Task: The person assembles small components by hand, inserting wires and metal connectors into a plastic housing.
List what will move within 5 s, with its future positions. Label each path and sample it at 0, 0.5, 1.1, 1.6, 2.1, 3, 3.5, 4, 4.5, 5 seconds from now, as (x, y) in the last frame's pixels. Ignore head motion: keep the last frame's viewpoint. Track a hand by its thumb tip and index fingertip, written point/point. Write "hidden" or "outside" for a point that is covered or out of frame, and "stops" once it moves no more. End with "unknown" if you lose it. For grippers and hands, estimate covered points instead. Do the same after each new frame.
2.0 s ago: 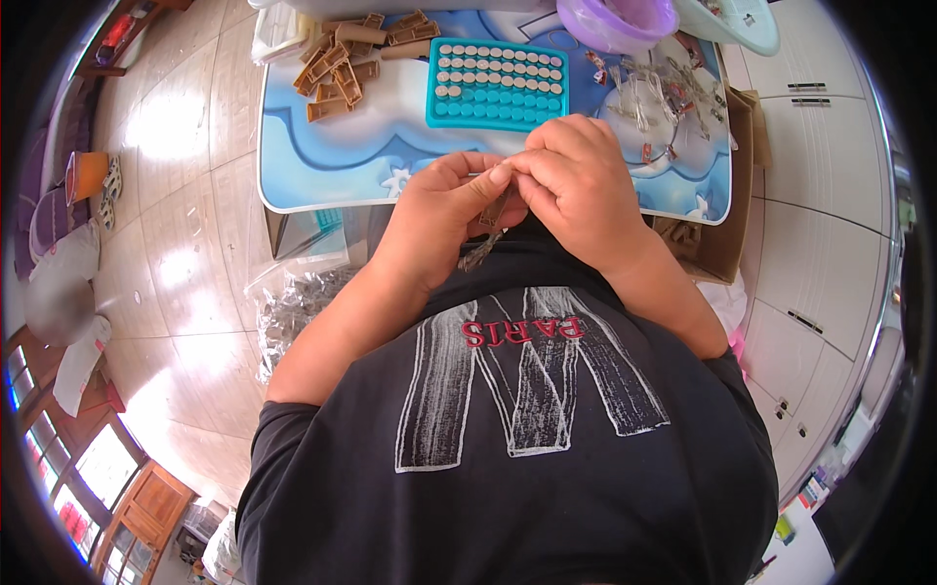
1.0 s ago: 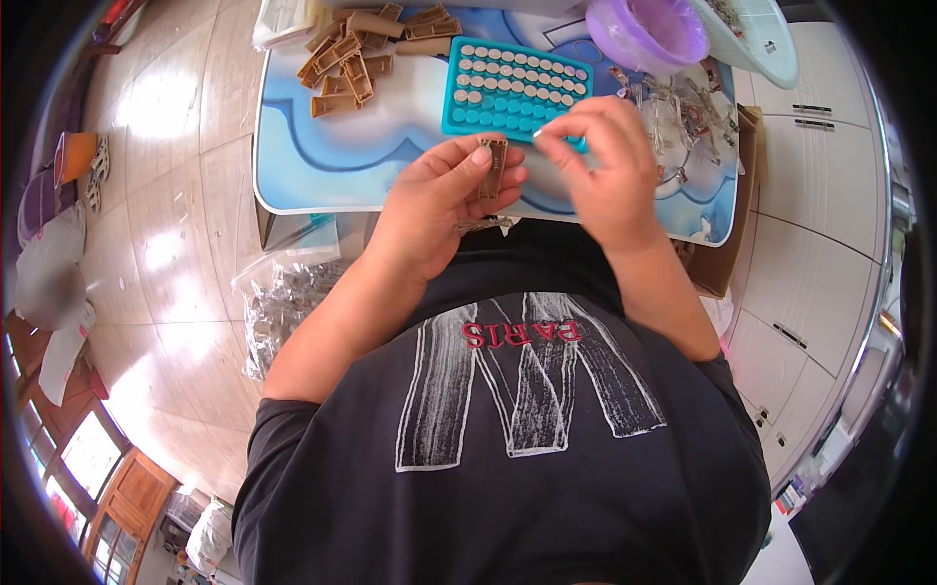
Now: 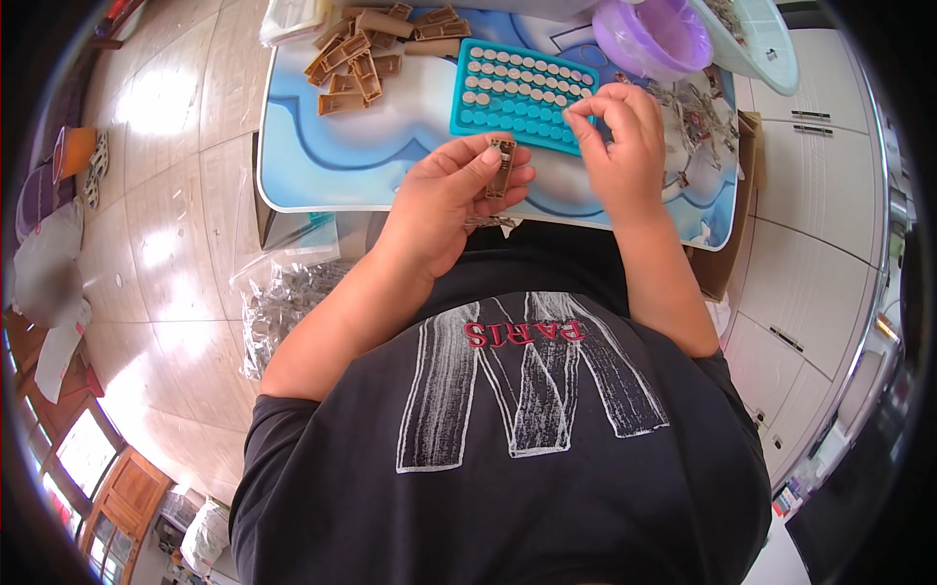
brown plastic housing base: (499, 168) (499, 169) (500, 168) (499, 171) (484, 176) (456, 171) (506, 191) (513, 198) (504, 197) (514, 202)
brown plastic housing cover: hidden hidden hidden hidden hidden (384, 53) (533, 177) (550, 189) (523, 196) (522, 196)
bundled LED wire string: (488, 222) (491, 223) (492, 223) (490, 224) (481, 233) (459, 230) (504, 249) (511, 260) stops
left hand: (491, 144)/(510, 142) (492, 147)/(513, 144) (491, 144)/(511, 144) (491, 149)/(511, 146) (482, 152)/(505, 153) (445, 142)/(469, 145) (499, 158)/(522, 161) (509, 167)/(532, 167) (492, 152)/(537, 161) (520, 175)/(540, 162)
right hand: (570, 118)/(582, 113) (533, 144)/(541, 136) (550, 126)/(563, 121) (517, 150)/(532, 149) (503, 157)/(507, 156) (408, 73)/(366, 34) (528, 212)/(533, 141) (547, 228)/(565, 165) (524, 234)/(539, 165) (526, 236)/(540, 170)

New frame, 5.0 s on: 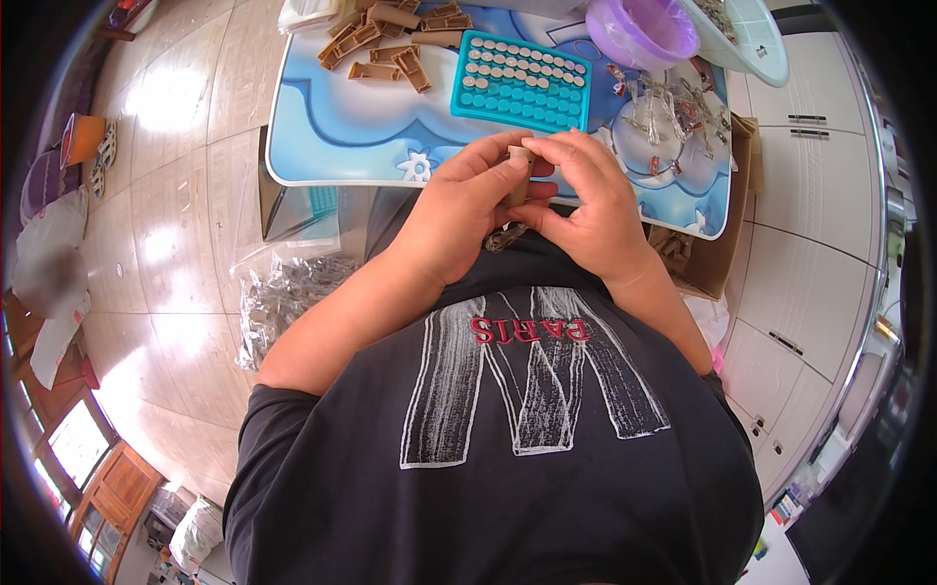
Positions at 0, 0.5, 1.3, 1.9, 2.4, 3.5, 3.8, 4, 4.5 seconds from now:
brown plastic housing base: (511, 178) (539, 182) (543, 216) (523, 184) (522, 180) (519, 170) stops
brown plastic housing cover: (518, 173) (545, 177) (549, 212) (526, 183) (525, 178) stops
small clear plastic pull tab: hidden hidden hidden hidden (607, 133) (626, 106) (548, 156) stops
left hand: (516, 150)/(536, 143) (545, 192)/(537, 144) (543, 202)/(551, 196) (523, 164)/(542, 157) (524, 156)/(542, 155) (513, 143)/(534, 145) (508, 141)/(532, 145) (511, 141)/(535, 150) (522, 142)/(541, 159)
right hand: (522, 213)/(535, 147) (547, 193)/(553, 157) (568, 209)/(568, 182) (619, 152)/(618, 146) (621, 139)/(619, 131) (640, 118)/(642, 112) (570, 166)/(574, 157) (562, 167)/(566, 159) (561, 175)/(566, 164)

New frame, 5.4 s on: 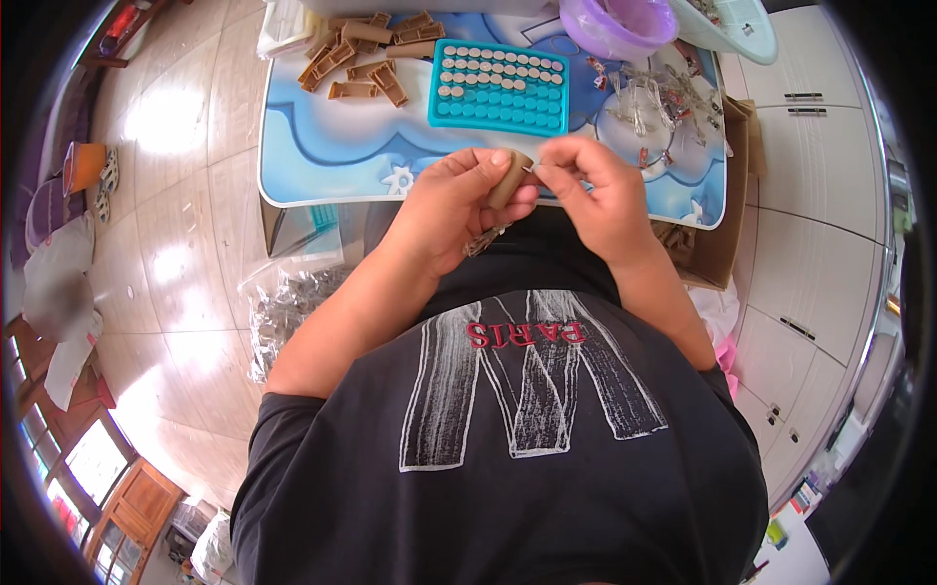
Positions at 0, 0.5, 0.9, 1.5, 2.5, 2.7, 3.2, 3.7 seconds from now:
brown plastic housing base: (507, 181) (738, 247) hidden hidden hidden hidden hidden hidden
brown plastic housing cover: (509, 180) (738, 244) hidden hidden hidden hidden hidden hidden
brown plastic housing base: (389, 85) (389, 85) (385, 68) (393, 121) (527, 176) (529, 182) (515, 178) (501, 173)
bundled LED wire string: hidden hidden hidden (628, 116) (526, 252) (521, 255) (514, 255) (494, 274)
left hand: (496, 147)/(512, 163) (389, 62)/(347, 56) (391, 83)/(367, 62) (374, 88)/(407, 74) (525, 166)/(549, 175) (529, 173)/(547, 182) (530, 176)/(547, 187) (468, 106)/(528, 128)
right hand: (542, 172)/(544, 154) (757, 246)/(747, 228) (710, 233)/(712, 234) (666, 113)/(675, 120) (566, 212)/(571, 198) (565, 186)/(562, 172) (562, 196)/(560, 182) (531, 188)/(535, 180)

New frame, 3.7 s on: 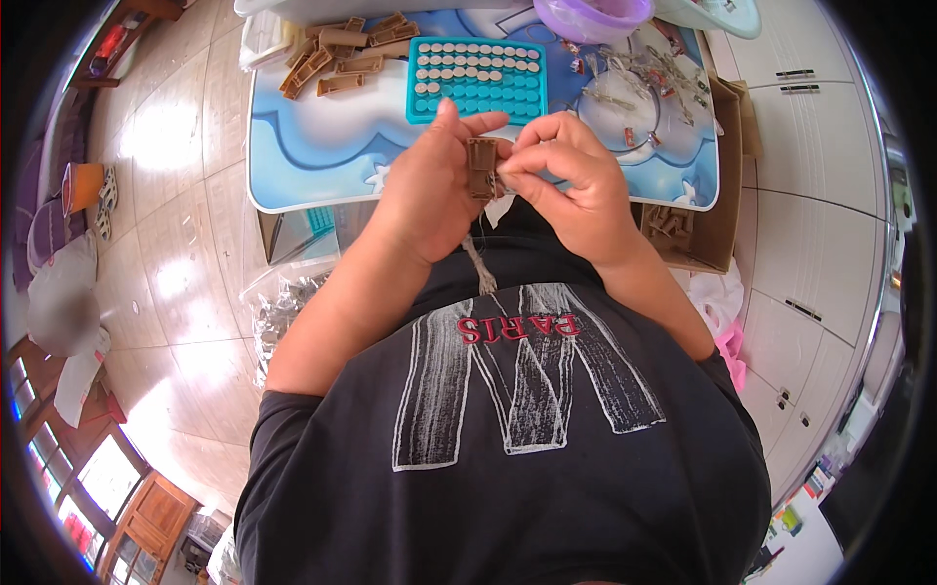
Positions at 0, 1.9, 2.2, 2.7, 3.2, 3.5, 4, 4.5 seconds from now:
brown plastic housing base: (482, 167) (491, 170) (490, 172) (505, 172) (501, 171) (503, 170) (494, 177) (481, 141)
bundled LED wire string: (480, 268) (471, 251) (467, 251) (495, 247) (476, 249) (464, 255) (478, 253) hidden
left hand: (443, 103)/(506, 120) (477, 135)/(505, 123) (478, 135)/(506, 123) (506, 146)/(525, 132) (499, 153)/(517, 127) (504, 161)/(519, 132) (494, 148)/(522, 142) (465, 120)/(476, 104)
right hand: (511, 179)/(514, 170) (507, 175)/(516, 166) (509, 169)/(518, 167) (524, 154)/(530, 149) (525, 156)/(532, 154) (526, 156)/(537, 162) (512, 155)/(531, 147) (467, 195)/(502, 111)

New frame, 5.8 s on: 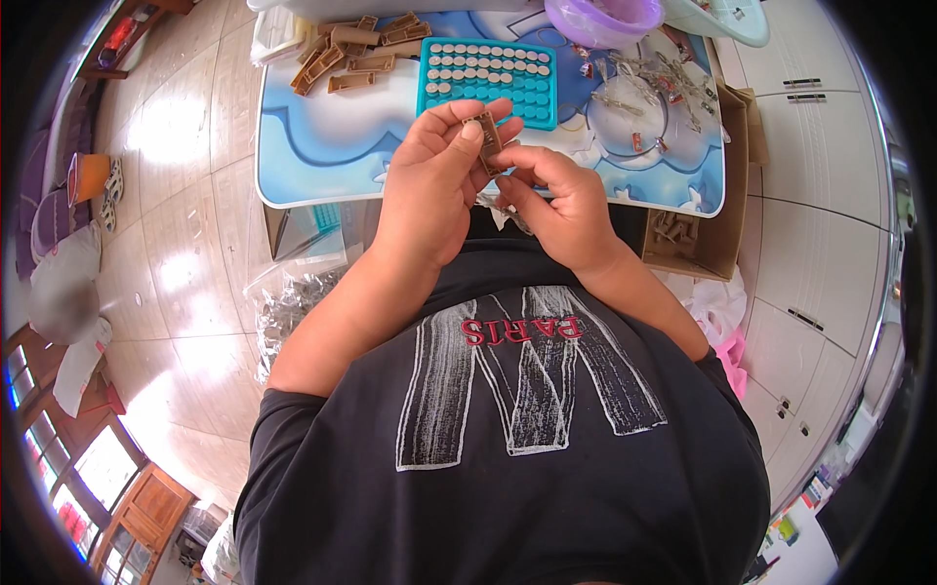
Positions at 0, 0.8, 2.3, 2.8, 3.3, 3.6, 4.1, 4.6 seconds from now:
brown plastic housing base: (489, 143) (504, 172) (427, 136) stops
bundled LED wire string: (505, 214) (493, 245) (446, 203) stops
left hand: (471, 121)/(481, 107) (501, 143)/(517, 139) (410, 118)/(422, 112) stops
right hand: (501, 186)/(496, 163) (525, 151)/(529, 140) (441, 121)/(444, 112) (447, 92)/(448, 83) (453, 117)/(443, 107) (523, 73)/(521, 61) (519, 88)/(520, 79) (443, 113)/(447, 105)

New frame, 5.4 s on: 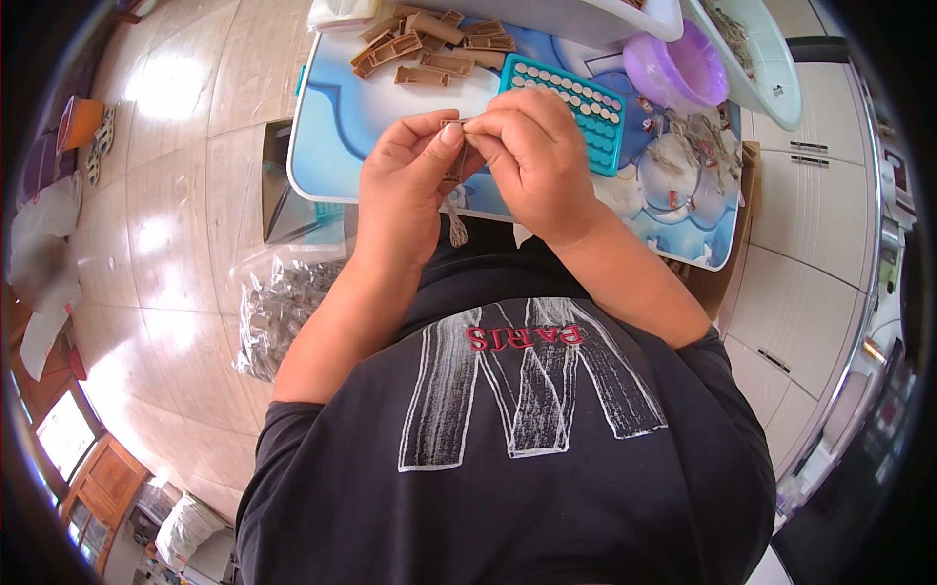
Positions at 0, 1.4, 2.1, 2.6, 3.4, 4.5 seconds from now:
brown plastic housing base: (454, 154) (495, 168) (531, 190) (544, 201) (551, 203) (575, 211)
bundled LED wire string: (455, 225) (517, 246) (538, 272) (531, 276) (527, 277) hidden
brown plastic housing cover: (422, 76) (543, 161) (577, 203) (574, 209) (563, 196) (584, 208)
left hand: (452, 123)/(453, 118) (488, 139)/(508, 129) (531, 158)/(550, 159) (531, 159)/(565, 170) (572, 198)/(575, 170) (575, 215)/(569, 206)
right hand: (479, 138)/(481, 133) (534, 183)/(533, 131) (569, 234)/(570, 165) (562, 241)/(585, 179) (557, 230)/(571, 178) (602, 205)/(592, 189)

